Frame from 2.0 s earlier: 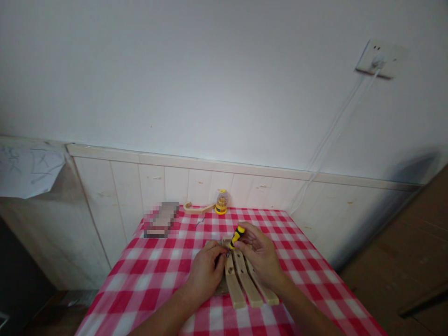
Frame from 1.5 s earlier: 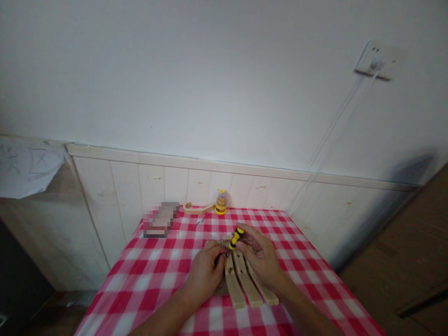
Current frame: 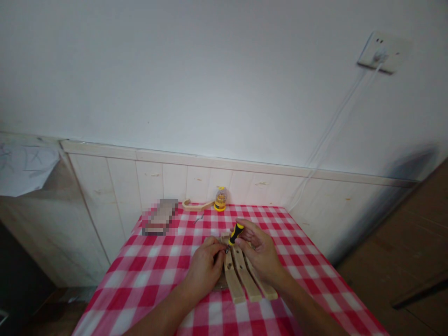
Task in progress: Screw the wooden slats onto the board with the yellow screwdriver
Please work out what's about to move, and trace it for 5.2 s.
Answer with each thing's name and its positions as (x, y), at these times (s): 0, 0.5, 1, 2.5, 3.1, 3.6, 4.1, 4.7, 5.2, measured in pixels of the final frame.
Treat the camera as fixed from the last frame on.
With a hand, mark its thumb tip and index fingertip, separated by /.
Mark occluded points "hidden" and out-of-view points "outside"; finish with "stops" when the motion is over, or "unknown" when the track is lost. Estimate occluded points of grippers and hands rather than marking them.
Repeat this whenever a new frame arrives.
yellow and black screwdriver: (235, 234) (236, 233) (237, 234) (238, 243) (235, 247) (235, 246) (241, 238) (241, 232) (241, 234)
left hand: (222, 249)/(230, 256) (222, 249)/(229, 256) (222, 248)/(229, 254) (223, 258)/(229, 264) (224, 258)/(228, 269) (223, 258)/(229, 268) (219, 252)/(226, 253) (224, 251)/(230, 252) (224, 256)/(228, 260)
right hand: (236, 238)/(234, 220) (235, 239)/(235, 221) (234, 239)/(235, 221) (238, 245)/(239, 227) (237, 249)/(232, 232) (235, 250)/(232, 231) (240, 240)/(243, 221) stops

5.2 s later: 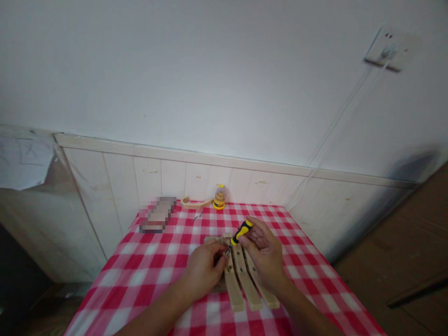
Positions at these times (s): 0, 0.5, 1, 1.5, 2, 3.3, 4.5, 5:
right hand: (240, 236)/(246, 218) (239, 237)/(240, 218) (238, 236)/(238, 218) (236, 236)/(239, 219) (235, 237)/(236, 218) (236, 239)/(234, 221) (235, 239)/(234, 222) (240, 238)/(241, 221)

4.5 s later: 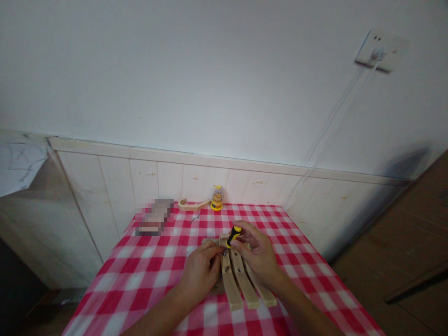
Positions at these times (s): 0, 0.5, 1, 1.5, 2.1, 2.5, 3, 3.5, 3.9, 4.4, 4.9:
yellow and black screwdriver: (233, 237) (237, 236) (236, 248) (236, 253) (236, 251) (236, 251) (237, 251) (236, 251) (239, 235) (234, 237) (234, 238)
left hand: (218, 252)/(228, 254) (219, 253)/(225, 257) (222, 268)/(228, 274) (222, 266)/(227, 276) (222, 267)/(226, 277) (222, 267)/(225, 277) (222, 268)/(225, 278) (223, 267)/(226, 277) (220, 254)/(229, 256) stops
right hand: (232, 240)/(231, 223) (236, 239)/(237, 221) (236, 250)/(235, 229) (238, 254)/(232, 239) (235, 255)/(233, 239) (234, 255)/(232, 239) (232, 256)/(233, 239) (231, 256)/(233, 239) (237, 237)/(241, 220) (235, 239)/(232, 222) (232, 240)/(233, 224)

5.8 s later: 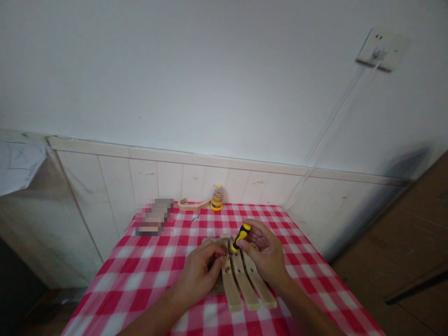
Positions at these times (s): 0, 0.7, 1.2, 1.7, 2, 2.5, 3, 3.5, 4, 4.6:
yellow and black screwdriver: (240, 239) (237, 248) (236, 248) (237, 246) (239, 236) (235, 237) (235, 236) (236, 237) (240, 246) (235, 248)
left hand: (220, 257)/(225, 259) (222, 267)/(226, 275) (222, 266)/(226, 276) (218, 257)/(224, 256) (219, 256)/(229, 254) (219, 255)/(228, 255) (219, 255)/(228, 255) (220, 255)/(228, 257) (222, 266)/(227, 271) (222, 267)/(226, 275)
right hand: (238, 240)/(241, 222) (237, 250)/(235, 232) (234, 251)/(238, 234) (235, 249)/(237, 230) (239, 237)/(242, 220) (236, 238)/(234, 220) (234, 238)/(235, 222) (233, 239)/(236, 223) (238, 246)/(238, 229) (237, 250)/(234, 232)

